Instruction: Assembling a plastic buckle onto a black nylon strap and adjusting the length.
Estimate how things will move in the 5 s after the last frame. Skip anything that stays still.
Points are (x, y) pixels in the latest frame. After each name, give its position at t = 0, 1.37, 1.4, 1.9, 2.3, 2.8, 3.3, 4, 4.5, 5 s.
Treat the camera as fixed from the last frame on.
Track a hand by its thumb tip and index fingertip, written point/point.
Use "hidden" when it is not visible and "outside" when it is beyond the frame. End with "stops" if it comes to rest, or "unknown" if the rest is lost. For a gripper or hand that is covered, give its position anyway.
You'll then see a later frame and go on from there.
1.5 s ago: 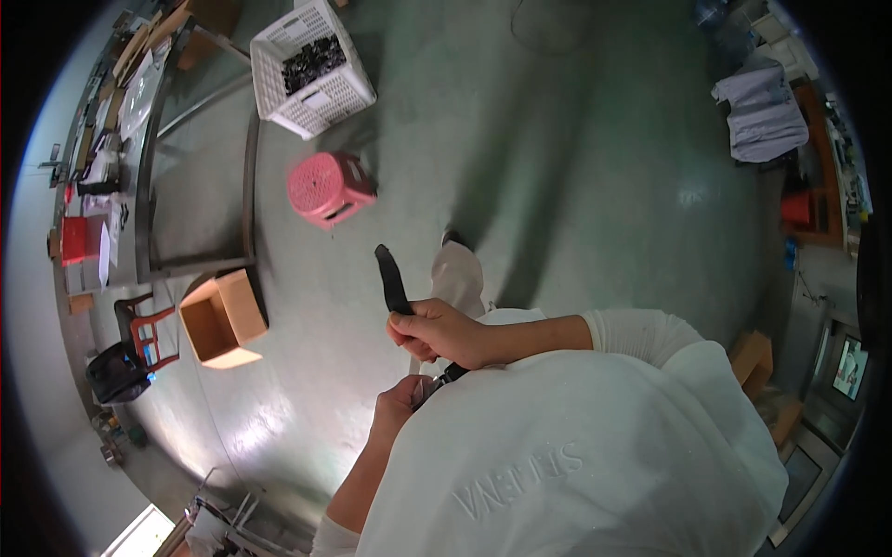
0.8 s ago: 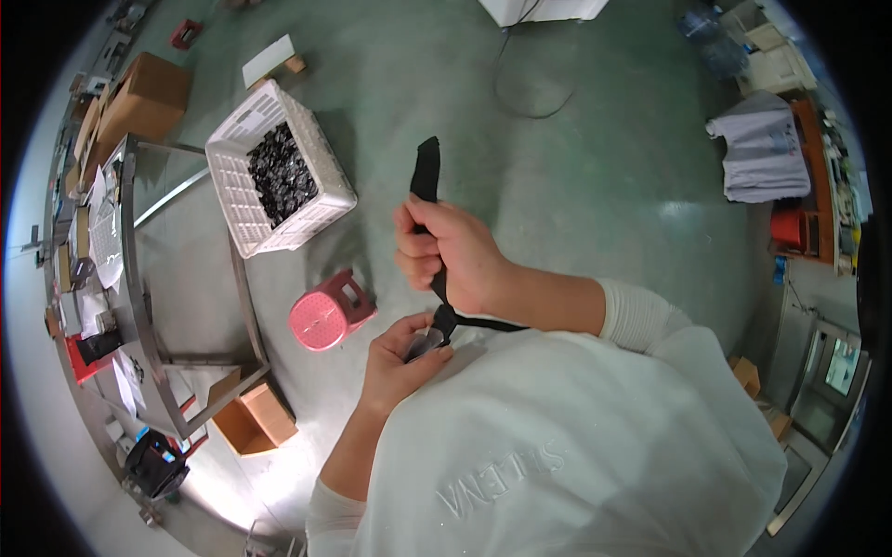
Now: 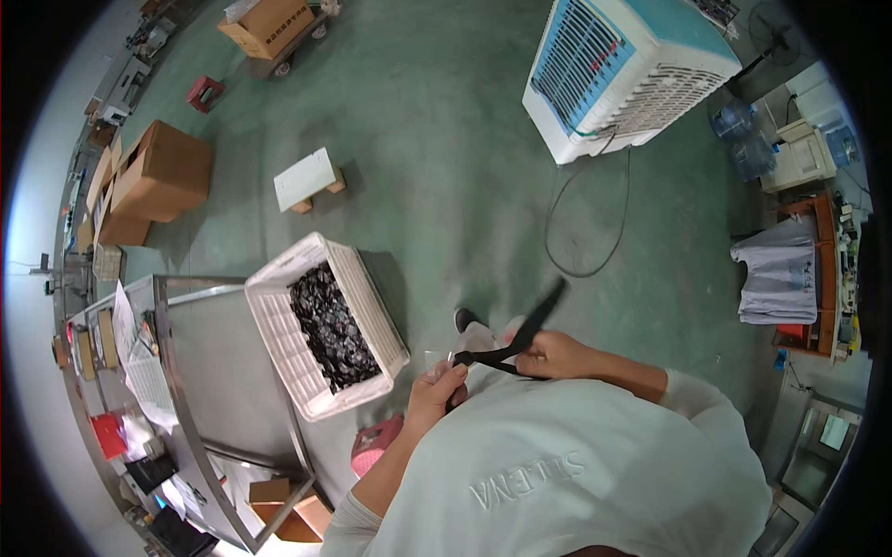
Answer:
black nylon strap with buckle: (474, 358) (237, 63) (235, 63) (195, 64) (170, 82) (156, 91) (160, 85) stops
small clear plastic piece: (436, 363) hidden hidden (192, 70) (166, 87) (152, 97) (156, 94) (158, 88) stops
left hand: (463, 369)/(462, 380) (235, 61)/(244, 65) (232, 61)/(240, 65) (194, 62)/(198, 69) (170, 80)/(171, 85) (154, 90)/(159, 93) (159, 87)/(163, 89) (161, 81)/(164, 83) stops
right hand: (516, 363)/(507, 355) (247, 51)/(247, 56) (244, 52)/(244, 56) (196, 58)/(197, 61) (171, 77)/(171, 80) (156, 86)/(158, 89) (163, 77)/(163, 77) stops

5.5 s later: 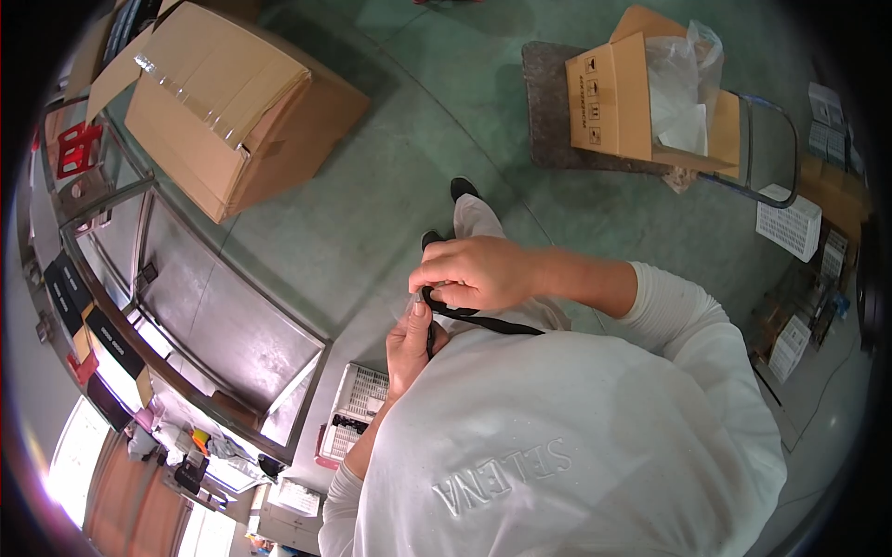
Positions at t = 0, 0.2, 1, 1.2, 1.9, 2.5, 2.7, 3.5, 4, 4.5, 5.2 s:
small clear plastic piece: (413, 305) hidden hidden hidden hidden hidden hidden (410, 321) (415, 322) stops
left hand: (419, 303)/(443, 308) (420, 302)/(444, 305) (430, 294)/(449, 305) (436, 290)/(448, 302) (434, 289)/(450, 312) (431, 293)/(452, 313) (423, 293)/(450, 304) (446, 321)/(441, 304) stops
right hand: (443, 300)/(426, 294) (439, 299)/(429, 296) (451, 290)/(455, 283) (450, 284)/(458, 281) (455, 290)/(448, 283) (452, 290)/(451, 285) (451, 289)/(458, 284) (465, 290)/(466, 287) (465, 299)/(460, 294) (466, 301)/(459, 296) (470, 317)/(441, 304)

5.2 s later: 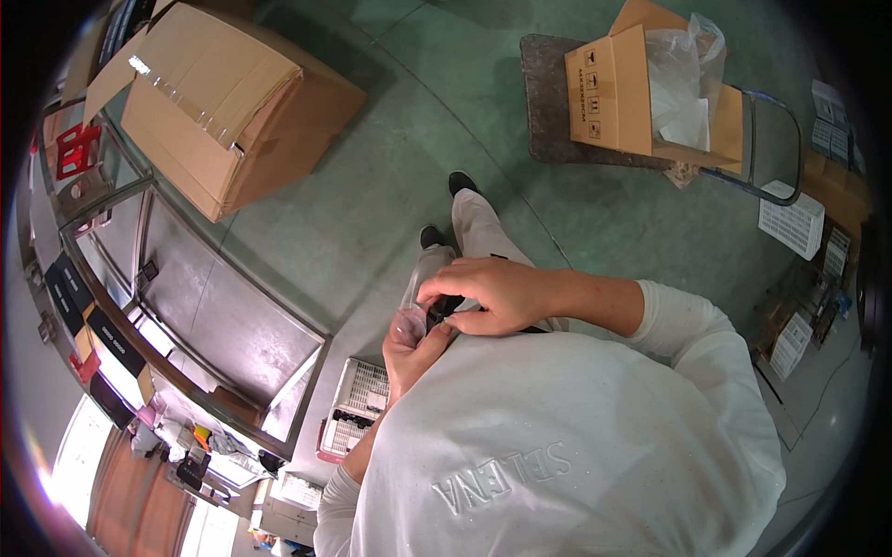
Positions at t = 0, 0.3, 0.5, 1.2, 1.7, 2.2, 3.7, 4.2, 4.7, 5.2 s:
black nylon strap with buckle: (442, 308) (441, 308) (440, 308) (440, 312) (490, 318) (501, 319) (501, 318) (481, 308) (474, 306) (465, 298)
small clear plastic piece: (408, 324) (408, 325) (408, 323) (409, 320) (416, 324) (417, 314) (428, 315) (439, 311) (437, 315) (421, 313)
left hand: (442, 322)/(437, 311) (444, 323)/(437, 312) (444, 322)/(437, 312) (443, 320)/(437, 310) (445, 315)/(442, 305) (446, 314)/(444, 304) (462, 318)/(463, 306) (472, 316)/(472, 314) (469, 314)/(469, 307) (456, 306)/(455, 301)
right hand: (460, 318)/(431, 305) (457, 316)/(426, 307) (455, 313)/(430, 306) (454, 305)/(447, 305) (457, 304)/(457, 305) (455, 303)/(453, 300) (471, 304)/(468, 303) (450, 288)/(453, 287) (491, 306)/(476, 296) (505, 309)/(510, 296)

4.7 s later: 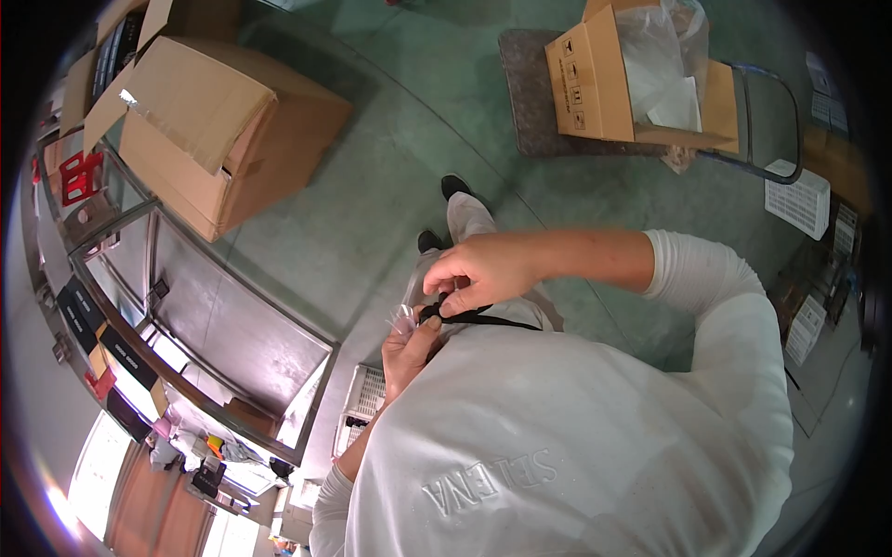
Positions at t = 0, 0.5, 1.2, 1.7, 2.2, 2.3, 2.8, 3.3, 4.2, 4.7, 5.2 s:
black nylon strap with buckle: (438, 311) (429, 303) (424, 301) (426, 300) (446, 276) (454, 276) (435, 267) (398, 231) (272, 63) outside outside
small clear plastic piece: (403, 322) (387, 320) (383, 316) (386, 315) (406, 293) (419, 299) (384, 286) (364, 240) (240, 75) outside outside
left hand: (434, 319)/(435, 312) (420, 312)/(421, 307) (417, 308)/(417, 301) (421, 307)/(420, 305) (430, 299)/(438, 289) (440, 301)/(446, 292) (427, 284)/(427, 269) (405, 235)/(408, 222) (269, 61)/(281, 56) outside outside
right hand: (451, 311)/(439, 301) (470, 312)/(475, 299) (449, 310)/(435, 283) (437, 323)/(434, 293) (454, 287)/(445, 266) (465, 283)/(457, 267) (466, 277)/(450, 258) (423, 233)/(425, 236) (284, 61)/(293, 67) outside outside

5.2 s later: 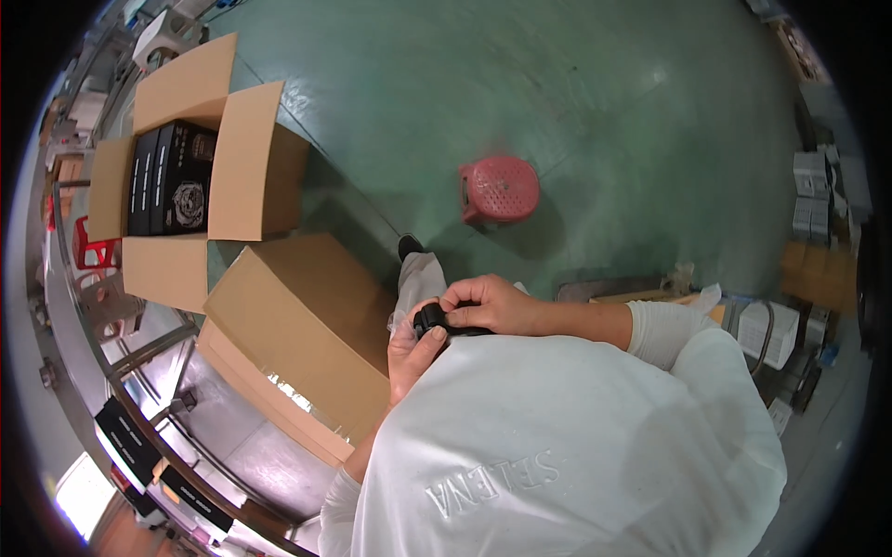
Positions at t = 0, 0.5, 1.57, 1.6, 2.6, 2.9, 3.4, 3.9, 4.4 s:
black nylon strap with buckle: (433, 317) (353, 204) outside outside outside outside outside outside hidden
small clear plastic piece: (403, 329) (324, 216) hidden hidden hidden outside outside outside hidden
left hand: (442, 326)/(437, 298) (358, 210)/(358, 197) outside outside outside outside outside outside unknown
right hand: (449, 319)/(449, 321) (366, 201)/(367, 198) outside outside outside outside outside outside unknown

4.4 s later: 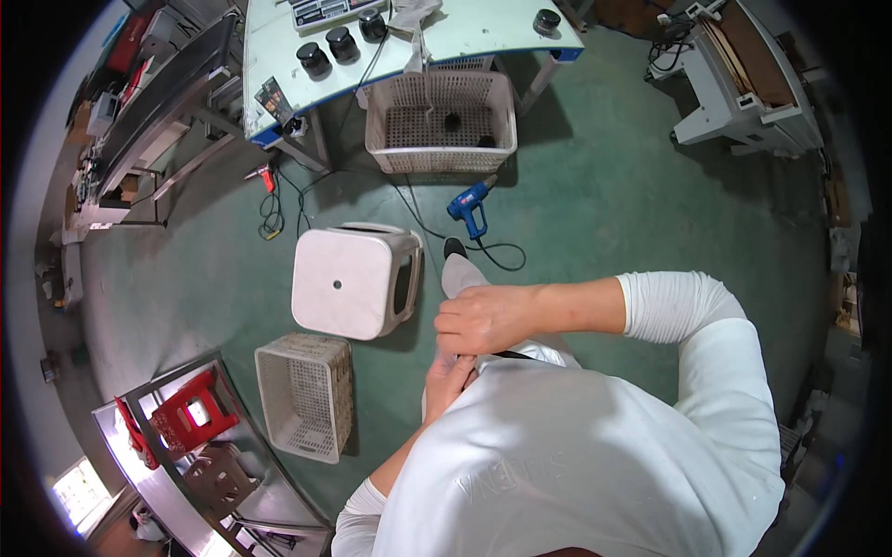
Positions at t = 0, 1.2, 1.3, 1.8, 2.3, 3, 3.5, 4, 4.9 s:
black nylon strap with buckle: (505, 355) (414, 142) (394, 130) (356, 132) (363, 201) (333, 240) (340, 235) (350, 230) (352, 226)
small clear plastic piece: hidden (380, 145) (364, 136) (334, 129) (342, 194) (314, 229) (321, 223) (328, 218) (334, 208)
left hand: (471, 353)/(473, 350) (411, 150)/(407, 144) (390, 141)/(389, 140) (352, 138)/(354, 138) (350, 207)/(354, 204) (325, 247)/(332, 236) (332, 237)/(338, 232) (331, 226)/(340, 228) (341, 212)/(349, 216)
right hand: (465, 343)/(462, 335) (417, 122)/(432, 134) (399, 117)/(413, 130) (357, 117)/(363, 133) (361, 204)/(370, 205) (337, 231)/(353, 225) (326, 246)/(344, 239) (342, 234)/(352, 225) (343, 233)/(355, 221)

